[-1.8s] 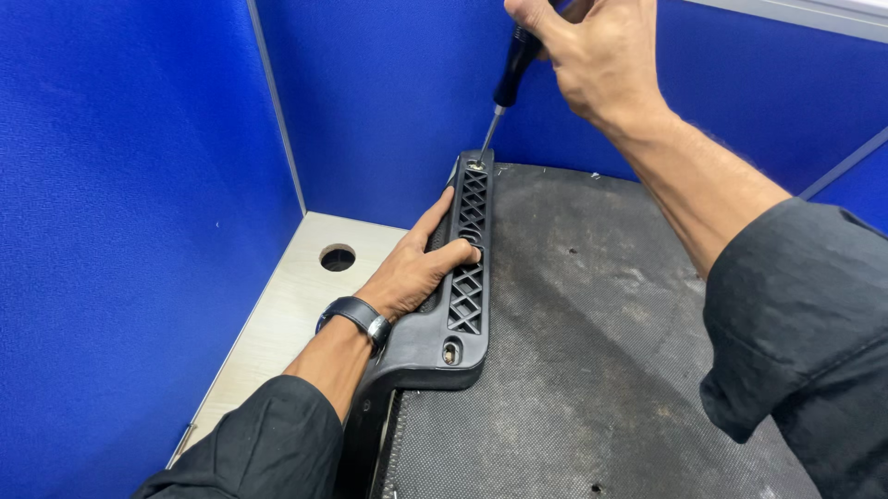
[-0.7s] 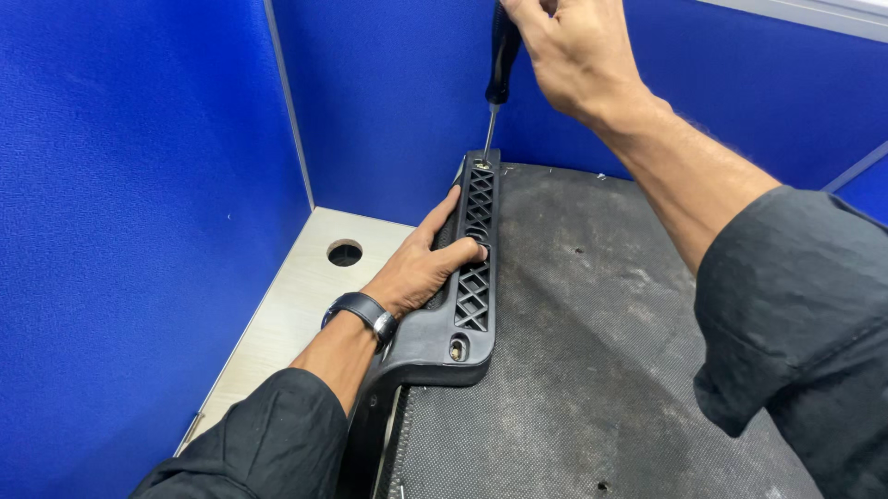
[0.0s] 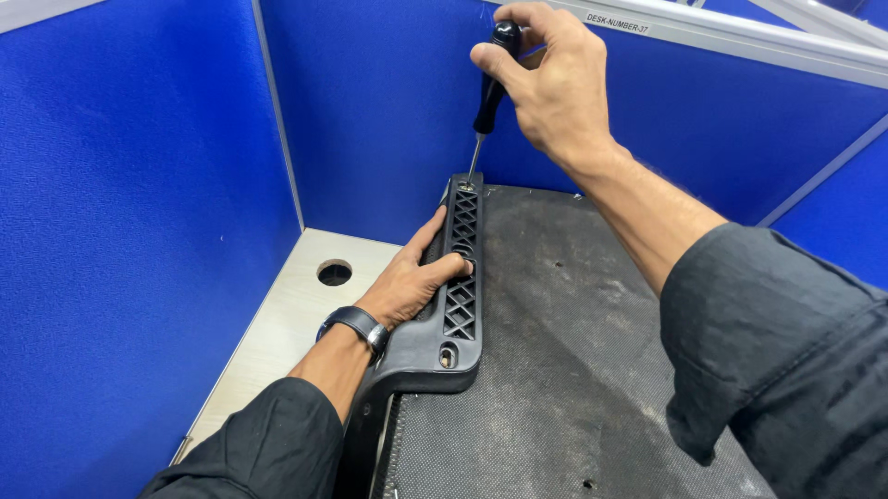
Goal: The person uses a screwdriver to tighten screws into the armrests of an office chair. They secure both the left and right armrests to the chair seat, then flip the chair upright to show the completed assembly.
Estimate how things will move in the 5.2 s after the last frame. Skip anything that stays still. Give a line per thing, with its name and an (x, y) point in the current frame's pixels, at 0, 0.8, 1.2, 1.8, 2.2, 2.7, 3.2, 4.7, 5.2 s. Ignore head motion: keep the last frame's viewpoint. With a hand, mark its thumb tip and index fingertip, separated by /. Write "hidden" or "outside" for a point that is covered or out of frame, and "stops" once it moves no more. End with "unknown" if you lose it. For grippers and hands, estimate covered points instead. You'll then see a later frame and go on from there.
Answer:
black-handled screwdriver: (490, 101) (487, 102) (490, 107) (491, 107) (486, 110) (486, 108) (486, 108) (533, 99) (529, 248)
left hand: (467, 266)/(444, 210) (464, 267)/(438, 211) (463, 268)/(438, 211) (464, 271)/(438, 214) (465, 269)/(439, 214) (464, 268)/(441, 213) (465, 268)/(438, 213) (465, 266)/(412, 213) (462, 256)/(410, 235)
right hand: (477, 49)/(496, 13) (472, 57)/(493, 31) (492, 54)/(487, 15) (488, 51)/(508, 52) (481, 51)/(490, 73) (478, 48)/(496, 59) (503, 46)/(485, 63) (569, 28)/(560, 69) (473, 262)/(498, 219)

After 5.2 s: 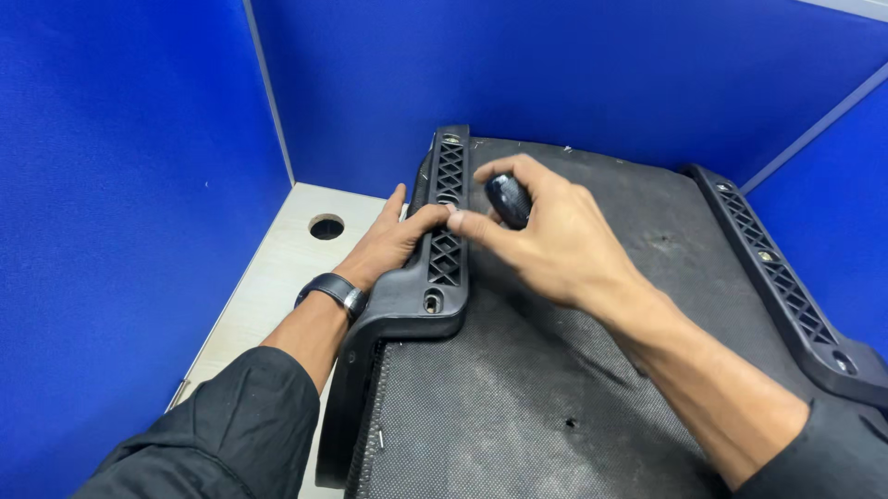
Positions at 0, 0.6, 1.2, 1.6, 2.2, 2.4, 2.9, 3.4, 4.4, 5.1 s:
black-handled screwdriver: (513, 205) (495, 260) (497, 264) (474, 328) (310, 409) (158, 497) outside (177, 433) (232, 425) (265, 451)
silver screw: hidden hidden hidden hidden hidden hidden hidden hidden (211, 392) (242, 375)
left hand: (446, 214)/(394, 193) (385, 241)/(442, 287) (366, 266)/(417, 297) (357, 311)/(403, 311) (269, 340)/(344, 338) (212, 424)/(244, 391) outside/(110, 456) outside/(151, 447) (208, 396)/(203, 387) (240, 383)/(238, 373)
right hand: (454, 218)/(483, 174) (454, 275)/(469, 235) (468, 262)/(483, 241) (423, 322)/(463, 289) (258, 422)/(309, 383) outside/(183, 469) outside (151, 448)/(179, 419) (207, 431)/(231, 426) (241, 399)/(275, 381)

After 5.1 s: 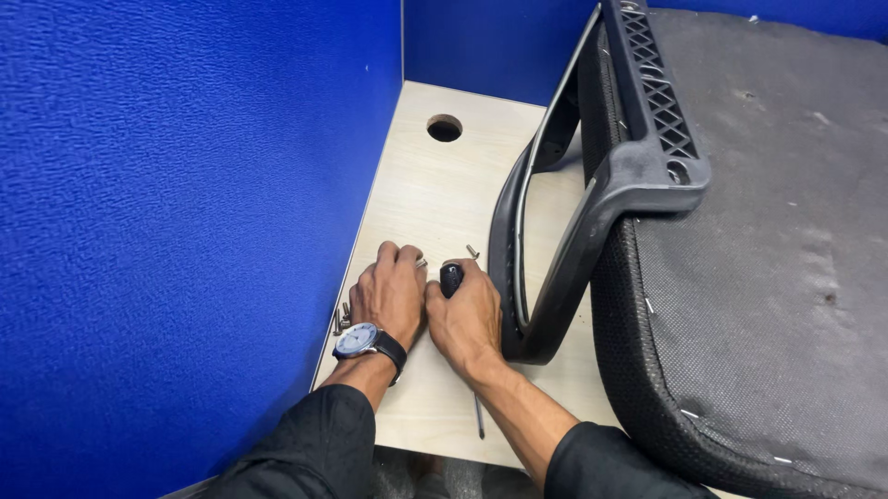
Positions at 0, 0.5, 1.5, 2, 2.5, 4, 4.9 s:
black-handled screwdriver: (459, 326) (466, 308) (652, 170) (807, 85) (823, 61) (787, 45) (776, 44)
silver screw: (420, 261) hidden hidden hidden hidden (686, 41) (674, 53)
left hand: (423, 268)/(415, 260) (464, 265)/(465, 261) (557, 146)/(570, 142) (680, 48)/(686, 50) (693, 48)/(697, 53) (723, 93)/(673, 109) (718, 97)/(664, 105)
right hand: (433, 280)/(454, 265) (447, 258)/(468, 248) (576, 116)/(596, 136) (710, 43)/(706, 58) (726, 42)/(724, 51) (703, 26)/(700, 35) (685, 38)/(695, 50)

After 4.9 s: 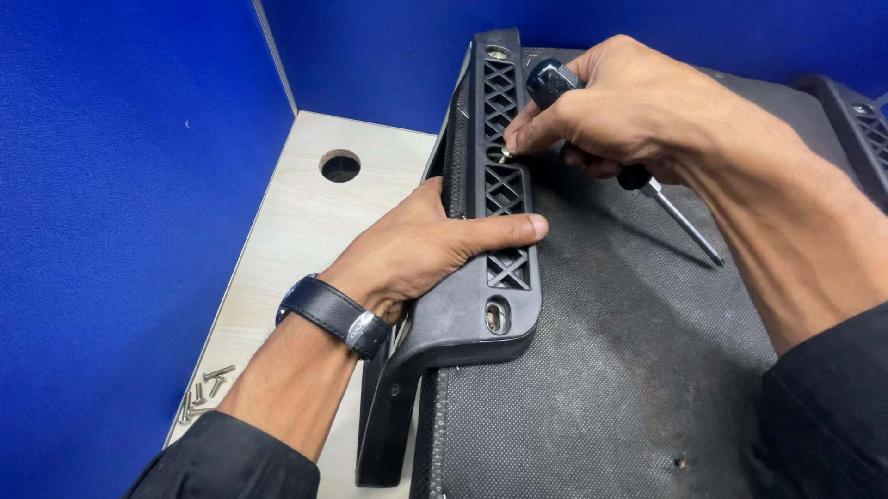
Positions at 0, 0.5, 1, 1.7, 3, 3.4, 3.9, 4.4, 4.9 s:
black-handled screwdriver: (619, 157) (613, 161) (607, 151) (586, 51) outside outside outside outside outside
silver screw: (505, 155) (498, 155) (494, 158) (486, 147) (493, 151) (492, 151) (495, 156) (494, 157) (495, 165)
left hand: (534, 231)/(504, 211) (527, 231)/(508, 216) (527, 230)/(492, 213) (520, 207)/(465, 196) (520, 213)/(485, 201) (523, 212)/(493, 200) (521, 216)/(492, 204) (519, 222)/(490, 202) (517, 224)/(487, 208)
right hand: (517, 139)/(535, 151) (509, 146)/(516, 154) (497, 152)/(526, 154) outside outside outside outside outside outside

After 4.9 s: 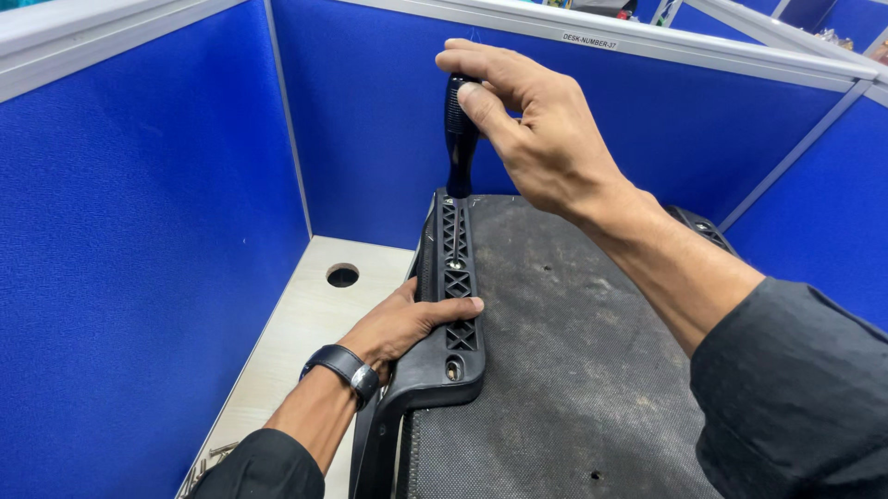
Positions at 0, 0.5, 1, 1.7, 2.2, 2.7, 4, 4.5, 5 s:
black-handled screwdriver: (459, 159) (460, 162) (458, 158) (474, 160) (469, 159) (470, 159) (478, 166) stops
right hand: (457, 92)/(441, 56) (461, 88)/(442, 55) (452, 103)/(442, 58) (483, 99)/(467, 57) (468, 100)/(449, 64) (466, 99)/(467, 68) (469, 123)/(475, 85) (469, 112)/(466, 72) (476, 112)/(471, 69)

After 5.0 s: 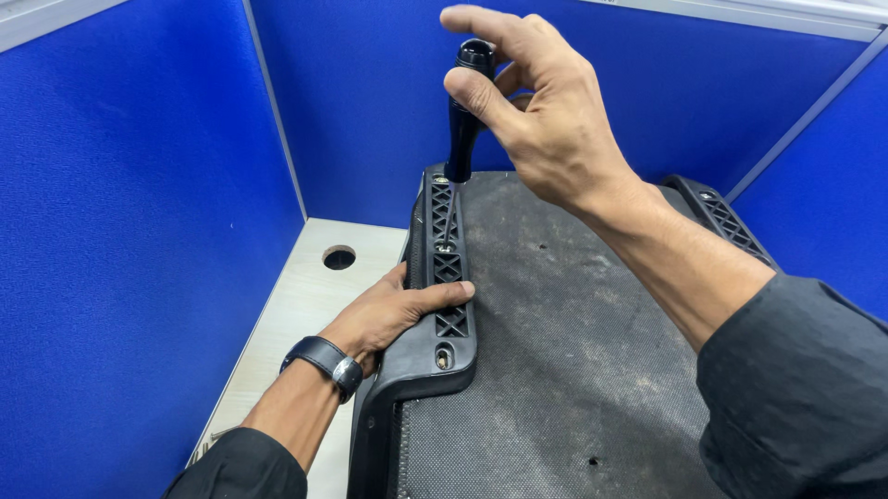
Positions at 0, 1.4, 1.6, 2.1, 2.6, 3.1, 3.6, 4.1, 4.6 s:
black-handled screwdriver: (461, 143) (461, 144) (466, 145) (473, 147) (457, 146) (484, 158) (447, 145) stops
right hand: (458, 84)/(451, 35) (461, 87)/(457, 33) (479, 80)/(459, 32) (455, 82)/(466, 40) (450, 83)/(459, 36) (452, 101)/(461, 71) (434, 98)/(420, 48) (455, 87)/(430, 41) (426, 91)/(428, 42)

